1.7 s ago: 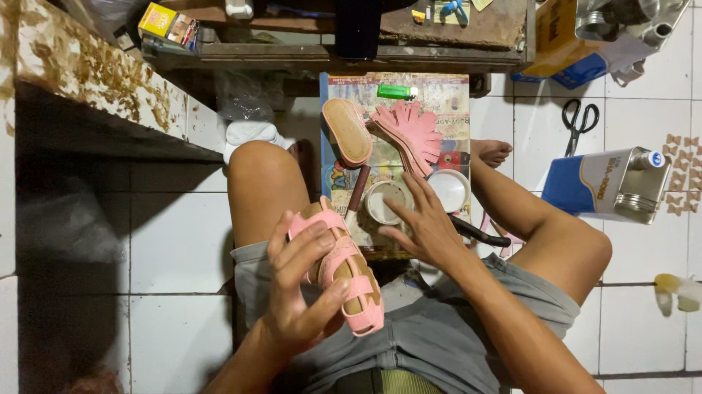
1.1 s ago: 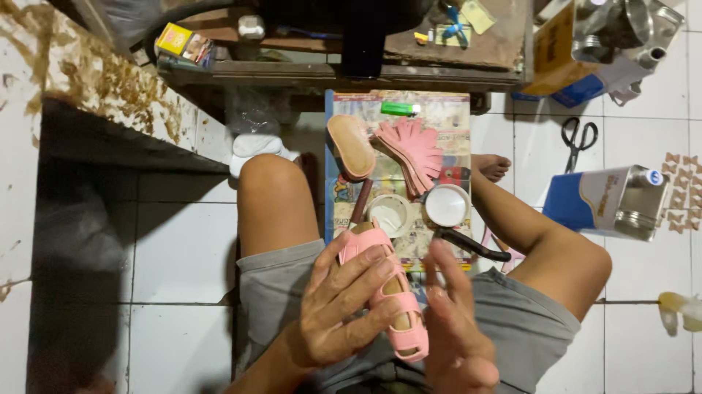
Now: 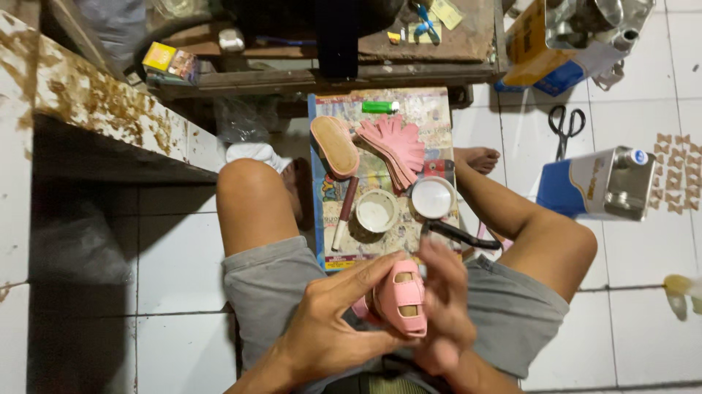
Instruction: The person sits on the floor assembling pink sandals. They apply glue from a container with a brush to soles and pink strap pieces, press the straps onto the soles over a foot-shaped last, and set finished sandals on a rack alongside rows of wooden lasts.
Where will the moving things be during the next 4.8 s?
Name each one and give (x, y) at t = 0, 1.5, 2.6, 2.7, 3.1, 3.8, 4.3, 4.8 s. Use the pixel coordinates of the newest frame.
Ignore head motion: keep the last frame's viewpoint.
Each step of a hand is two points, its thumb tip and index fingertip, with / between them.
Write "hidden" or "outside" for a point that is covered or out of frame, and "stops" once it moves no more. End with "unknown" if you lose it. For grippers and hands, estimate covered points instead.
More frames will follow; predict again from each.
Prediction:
pink sandal on a wooden last: (399, 299) (403, 317) (389, 288) (386, 286) (386, 287) (393, 296) (393, 297) (394, 303)
left hand: (407, 337)/(396, 252) (413, 299)/(419, 277) (384, 248)/(398, 266) (384, 246)/(395, 260) (384, 241)/(402, 259) (388, 247)/(413, 257) (396, 281)/(402, 254) (398, 291)/(403, 261)
right hand: (458, 357)/(432, 296) (469, 358)/(452, 300) (435, 317)/(405, 283) (439, 391)/(416, 311) (452, 340)/(416, 284) outside/(413, 330) outside/(423, 312) (452, 362)/(421, 294)

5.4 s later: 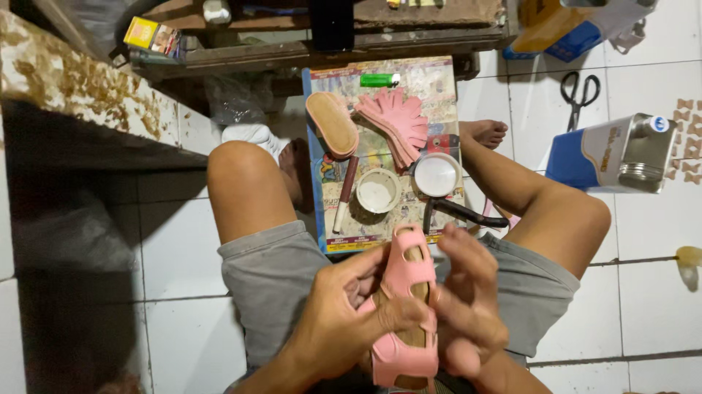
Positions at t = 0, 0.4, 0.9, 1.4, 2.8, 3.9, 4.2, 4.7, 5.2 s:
pink sandal on a wooden last: (406, 309) (409, 310) (414, 311) (416, 304) (303, 228) (372, 278) (376, 263) (374, 271) (386, 286)
left hand: (418, 312)/(415, 255) (429, 345)/(422, 260) (434, 360)/(413, 252) (433, 360)/(420, 248) (244, 213)/(307, 184) (343, 213)/(379, 231) (345, 206)/(384, 235) (355, 256)/(388, 235) (399, 335)/(376, 227)
right hand: (471, 363)/(423, 287) (505, 370)/(440, 292) (508, 376)/(455, 301) (515, 365)/(452, 297) (386, 225)/(387, 203) (390, 308)/(382, 219) (400, 303)/(388, 218) (447, 296)/(399, 231) (506, 330)/(441, 266)

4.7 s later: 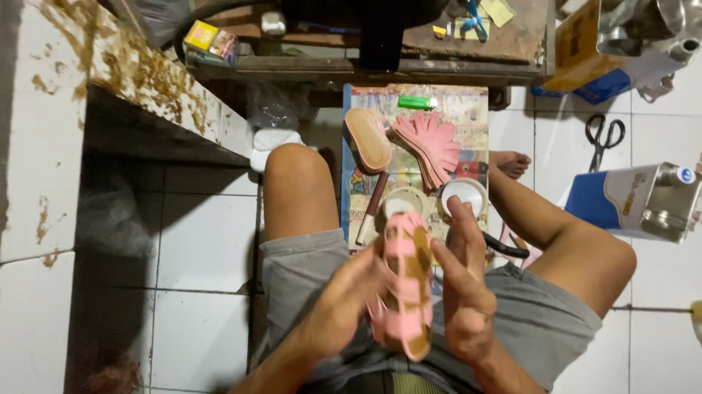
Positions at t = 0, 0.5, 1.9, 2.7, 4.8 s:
pink sandal on a wooden last: (404, 285) (418, 300) (363, 283) (376, 200) outside
left hand: (389, 268)/(418, 251) (428, 350)/(412, 242) (324, 229)/(401, 241) (242, 247)/(288, 173) unknown
right hand: (478, 318)/(434, 249) (536, 358)/(477, 287) (510, 284)/(453, 226) (435, 196)/(437, 145) outside

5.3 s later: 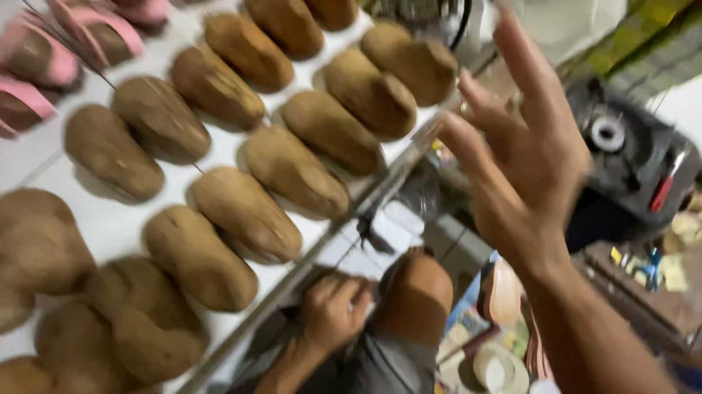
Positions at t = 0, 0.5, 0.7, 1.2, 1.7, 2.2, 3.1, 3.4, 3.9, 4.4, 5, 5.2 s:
white ribbed rubber sole: (397, 224) (397, 224) (397, 224) (397, 225) (396, 223) (512, 385) outside outside outside (450, 331) (395, 231) (401, 226)
left hand: (368, 285)/(363, 282) (394, 236)/(402, 219) (396, 221)/(406, 210) (390, 224)/(396, 216) (397, 234)/(402, 213) (488, 342)/(515, 347) (499, 366)/(531, 358) (478, 350)/(521, 344) (507, 379)/(534, 352) (438, 285)/(470, 285) (387, 209)/(389, 214) (448, 254)/(448, 234)
right hand: (457, 124)/(514, 46) (539, 338)/(565, 312) (524, 278)/(556, 260) (524, 288)/(547, 265) outside/(556, 385) outside/(520, 356) outside/(497, 387) outside outside/(476, 387) outside outside outside/(460, 362)

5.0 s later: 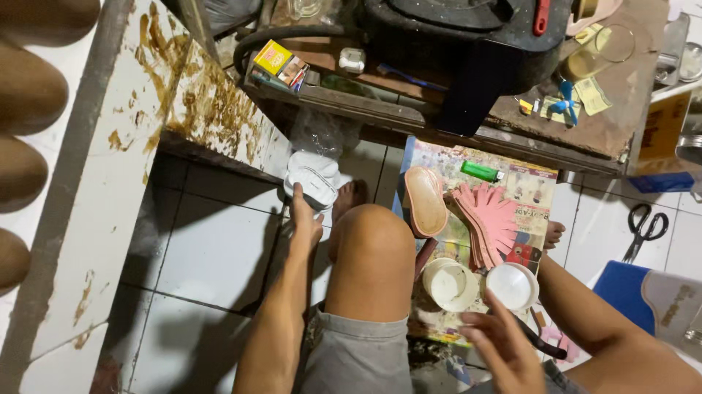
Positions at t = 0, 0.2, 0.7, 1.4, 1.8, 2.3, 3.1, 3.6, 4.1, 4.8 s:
round white lid: (511, 287) (511, 287) (511, 287) (483, 292) (450, 289) (458, 285) hidden hidden (461, 299) (461, 299)
tan insole with pink edging: (426, 200) (426, 200) (426, 200) (419, 201) (421, 198) (338, 315) (314, 383) stops
left hand: (289, 169)/(301, 170) (328, 205)/(333, 176) (446, 268)/(424, 210) (427, 204)/(452, 185) (438, 209)/(441, 204) (352, 316)/(324, 279) unknown
right hand: (478, 339)/(489, 299) (399, 346)/(410, 295) outside/(369, 356) (459, 304)/(527, 260) (443, 299)/(492, 258) (463, 293)/(458, 307) outside/(300, 388) (382, 339)/(372, 321) outside/(373, 393) (534, 343)/(493, 318)

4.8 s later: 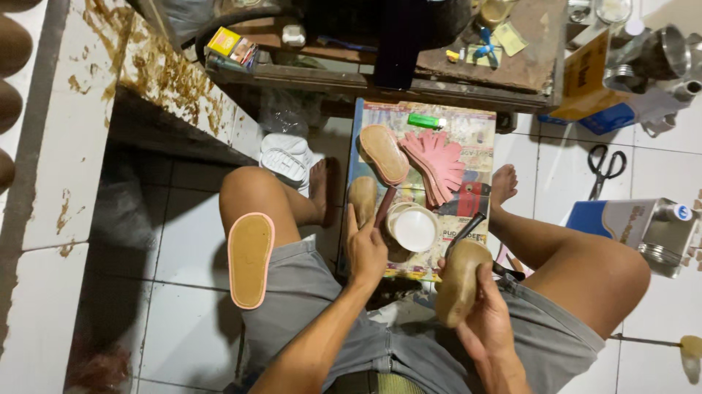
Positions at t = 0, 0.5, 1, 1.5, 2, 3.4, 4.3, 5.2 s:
tan insole with pink edging: (250, 259) (269, 247) (372, 210) (446, 217) (393, 188) (471, 125) (397, 181) (285, 207)
wooden shoe last: (461, 281) (407, 271) (396, 235) (443, 250) (368, 182) (458, 172) (409, 214) (346, 212)
pink fringed strap piece: (435, 163) (435, 163) (435, 163) (435, 163) (435, 163) (519, 204) (472, 205) hidden
left hand: (374, 225)/(375, 203) (283, 264)/(256, 236) (415, 278)/(382, 221) (467, 315)/(427, 208) (377, 198)/(352, 154) (470, 206)/(438, 134) (430, 272)/(387, 172) (336, 236)/(306, 188)
right hand: (491, 266)/(458, 254) (414, 281)/(397, 249) (398, 275)/(423, 230) (444, 299)/(475, 269) (438, 198)/(448, 200) (472, 248)/(499, 218) (410, 264)/(445, 227) (362, 237)/(363, 194)

